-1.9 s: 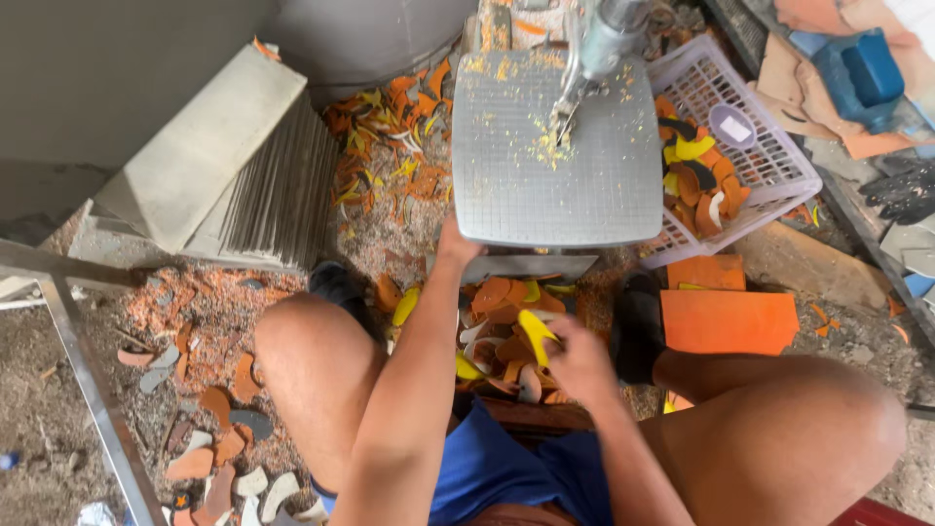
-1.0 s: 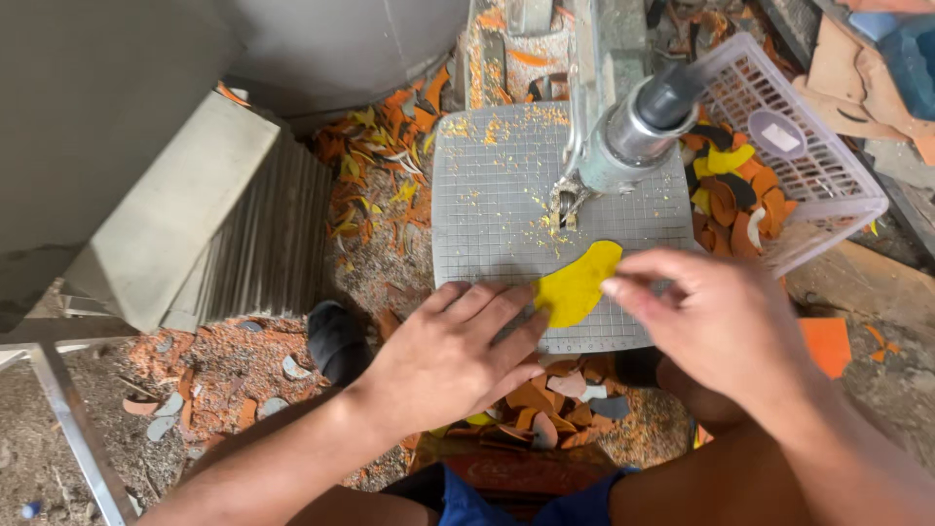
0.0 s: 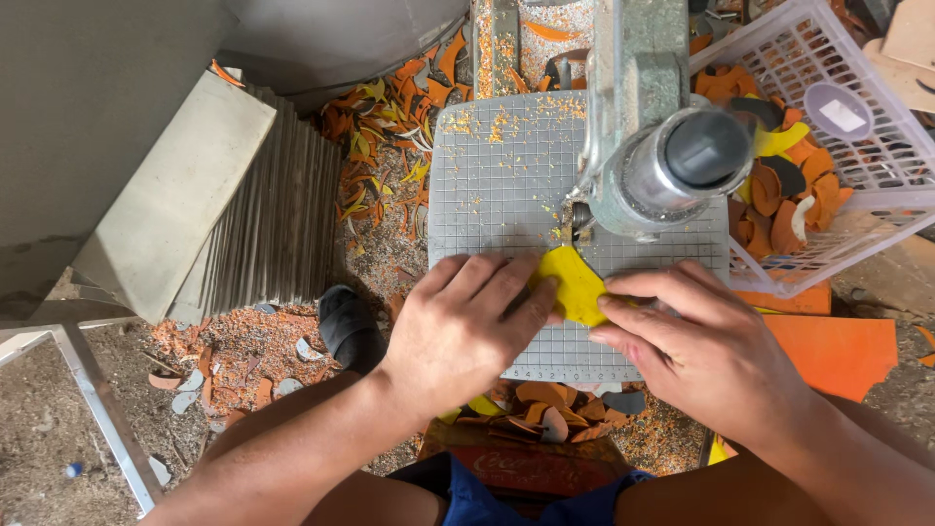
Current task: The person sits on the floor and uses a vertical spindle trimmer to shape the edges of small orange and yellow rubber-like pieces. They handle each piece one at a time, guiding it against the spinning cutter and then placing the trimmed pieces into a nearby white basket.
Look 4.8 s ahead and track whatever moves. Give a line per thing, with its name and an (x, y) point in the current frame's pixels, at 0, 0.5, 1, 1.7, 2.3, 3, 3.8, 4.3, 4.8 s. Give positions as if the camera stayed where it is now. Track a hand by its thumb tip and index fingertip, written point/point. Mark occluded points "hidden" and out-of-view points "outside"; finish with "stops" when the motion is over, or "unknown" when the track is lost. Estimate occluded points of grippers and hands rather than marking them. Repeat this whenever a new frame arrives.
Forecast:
yellow curved rubber piece: (573, 285) (570, 281) (576, 281) (573, 283) (575, 283) (569, 275) (562, 261) (556, 253) (553, 248)
left hand: (543, 324)/(544, 288) (531, 321)/(537, 286) (531, 315)/(543, 281) (535, 322)/(536, 283) (533, 317)/(539, 282) (518, 299)/(530, 279) (511, 278)/(526, 259) (514, 267)/(529, 245) (515, 265)/(527, 227)
right hand: (610, 339)/(606, 307) (608, 337)/(600, 308) (609, 334)/(603, 307) (616, 334)/(604, 310) (608, 335)/(606, 311) (585, 325)/(589, 301) (570, 312)/(574, 286) (565, 302)/(568, 278) (563, 315)/(574, 277)

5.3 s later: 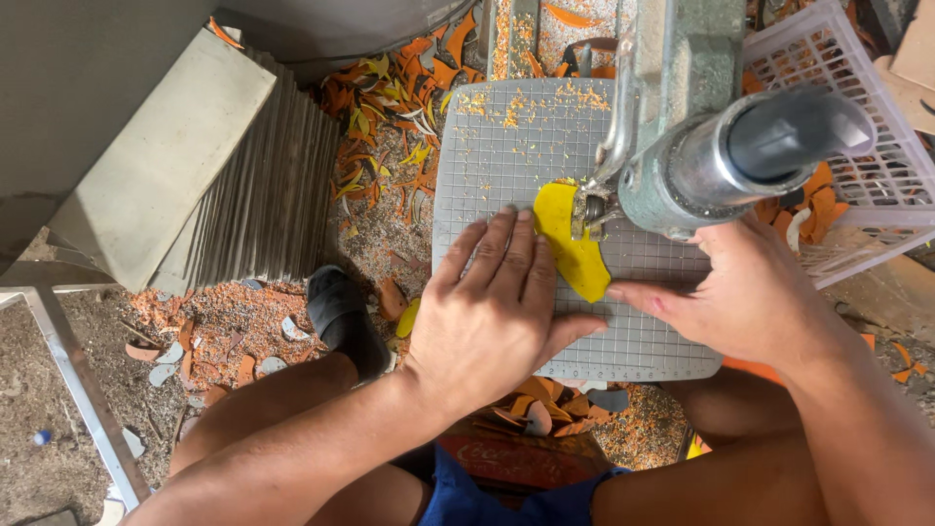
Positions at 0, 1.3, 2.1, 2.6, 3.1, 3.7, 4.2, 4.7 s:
yellow curved rubber piece: (570, 241) (571, 223) (573, 206) (577, 195) (578, 185) (584, 171) (588, 163) (588, 137)
left hand: (595, 323)/(534, 241) (590, 288)/(538, 218) (577, 276)/(547, 197) (577, 268)/(548, 189) (568, 264)/(558, 175) (563, 257)/(569, 162) (563, 247)/(571, 155) (520, 147)/(553, 106)
right hand: (618, 299)/(642, 222) (608, 283)/(635, 202) (596, 274)/(633, 210) (595, 265)/(628, 213) (597, 264)/(624, 219) (604, 255)/(622, 217) (604, 252)/(624, 215) (663, 166)/(662, 123)

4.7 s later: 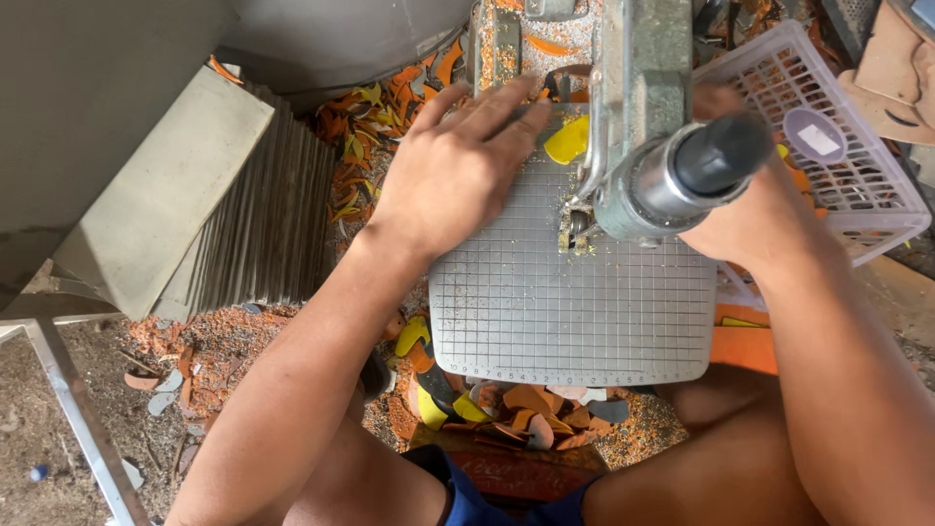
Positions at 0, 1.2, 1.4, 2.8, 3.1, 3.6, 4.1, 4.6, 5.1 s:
yellow curved rubber piece: (571, 140) (795, 177) stops
orange curved rubber piece: hidden hidden (575, 416) (588, 280) (584, 276) (581, 272) (582, 264) (585, 261) (593, 255)
left hand: (509, 150)/(538, 112) (374, 343)/(368, 306) (388, 342)/(382, 304) (546, 332)/(547, 295) (548, 330)/(546, 292) (552, 325)/(544, 289) (554, 313)/(546, 286) (564, 310)/(555, 283) (573, 304)/(566, 271)
right hand: (640, 163)/(637, 124) (573, 383)/(565, 366) (584, 415)/(568, 395) (614, 320)/(610, 274) (618, 305)/(607, 271) (617, 299)/(607, 270) (615, 289)/(597, 280) (634, 277)/(614, 251) (633, 267)/(618, 240)

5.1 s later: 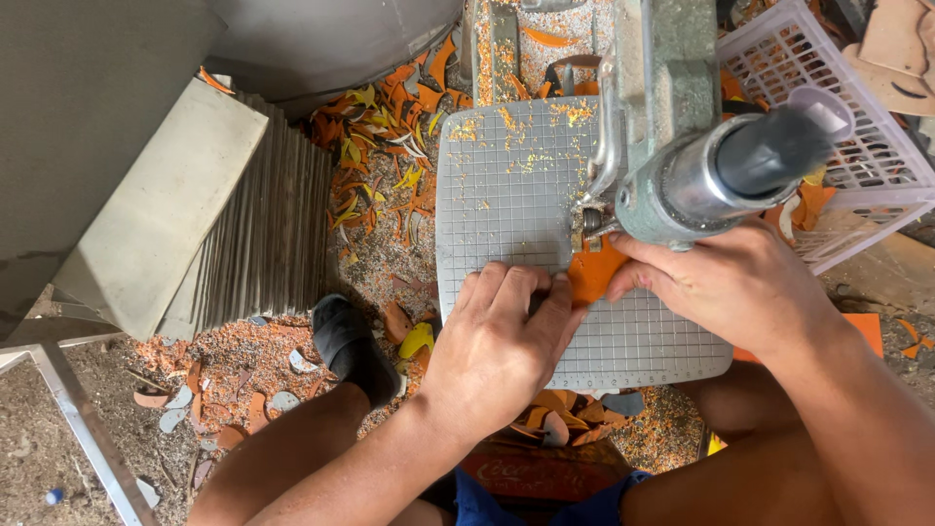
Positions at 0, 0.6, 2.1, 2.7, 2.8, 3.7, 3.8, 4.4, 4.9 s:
orange curved rubber piece: (596, 267) (604, 260) (599, 254) (599, 245) (598, 243) (596, 229) (595, 227) (581, 198) (571, 180)
left hand: (576, 321)/(567, 287) (592, 310)/(579, 281) (563, 311)/(543, 246) (540, 274)/(559, 214) (543, 270)/(559, 212) (542, 270)/(557, 206) (544, 270)/(556, 206) (546, 269)/(551, 207) (555, 268)/(546, 196)
right hand: (640, 276)/(623, 249) (638, 264)/(639, 251) (619, 288)/(663, 238) (584, 302)/(637, 282) (585, 299)/(637, 279) (597, 288)/(633, 243) (598, 287)/(630, 235) (606, 271)/(630, 227) (610, 257)/(628, 225)

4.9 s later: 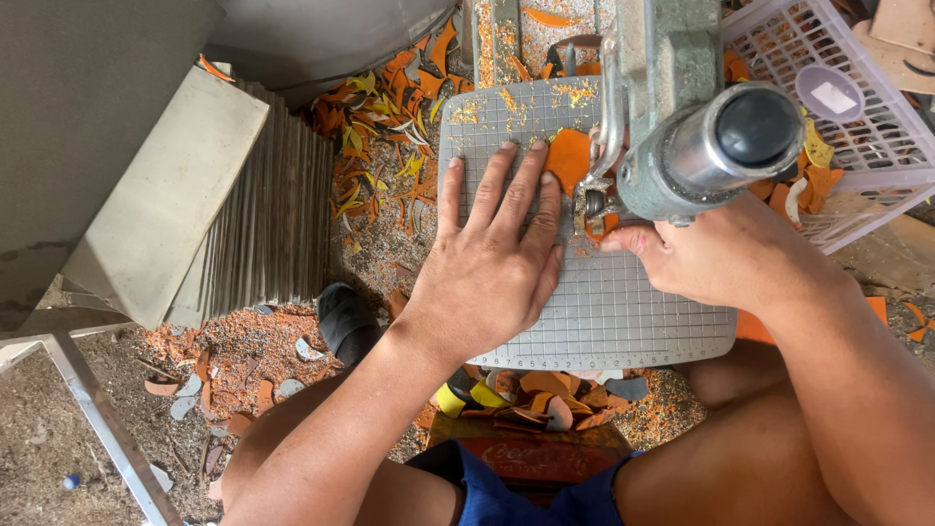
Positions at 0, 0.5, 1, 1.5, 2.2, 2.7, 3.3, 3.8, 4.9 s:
orange curved rubber piece: (573, 164) (568, 157) (559, 146) (580, 101) hidden hidden hidden hidden hidden
wide orange rubber piece: hidden hidden hidden hidden hidden hidden (591, 302) (597, 281) (599, 277)
left hand: (557, 251)/(548, 180) (563, 253)/(545, 178) (556, 248)/(539, 172) (521, 203)/(539, 178) (359, 167)/(335, 122) (357, 198)/(338, 179) (552, 355)/(544, 306) (595, 344)/(556, 282) (610, 330)/(564, 269)
right hand: (612, 241)/(630, 209) (627, 224)/(616, 218) (637, 188)/(604, 134) (685, 137)/(702, 103) (609, 305)/(607, 290) (536, 359)/(508, 329) (631, 350)/(638, 278) (649, 346)/(629, 294) (656, 321)/(631, 286)

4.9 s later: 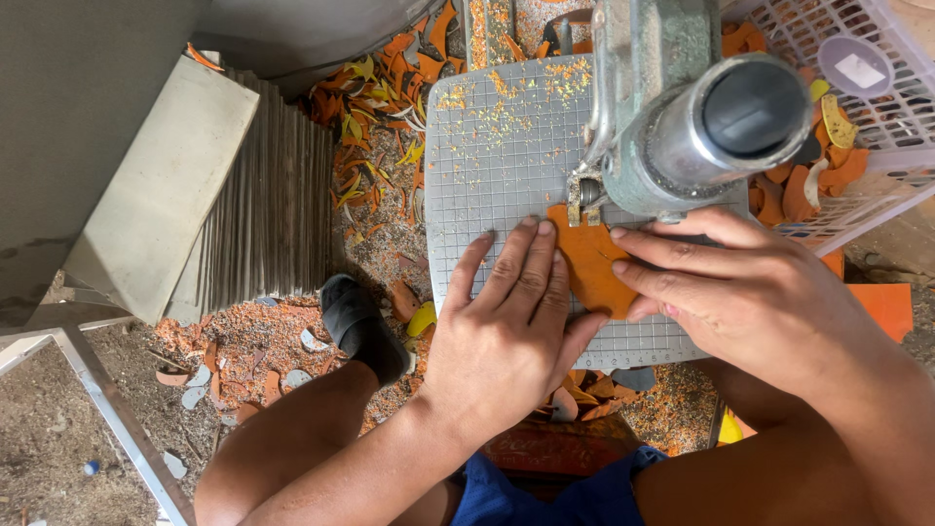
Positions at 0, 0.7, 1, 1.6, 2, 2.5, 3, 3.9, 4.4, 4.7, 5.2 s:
wide orange rubber piece: (592, 263) (588, 255) (587, 250) (584, 240) (580, 237) (564, 234) (577, 219) (573, 209) (570, 205) (570, 199) (569, 189)
left hand: (602, 319)/(554, 256) (584, 312)/(553, 249) (581, 309)/(551, 240) (575, 295)/(549, 232) (557, 291)/(549, 221) (542, 281)/(539, 214) (574, 281)/(546, 222) (564, 269)/(545, 209) (563, 255)/(549, 195) (562, 253)/(549, 187) (559, 239)/(552, 173)
right hand: (652, 309)/(626, 272) (651, 296)/(622, 270) (649, 291)/(622, 265) (643, 285)/(617, 265) (628, 288)/(611, 250) (608, 279)/(596, 245) (610, 275)/(637, 203) (599, 263)/(634, 208) (596, 257)/(625, 211) (610, 246)/(631, 206) (613, 243)/(630, 216)

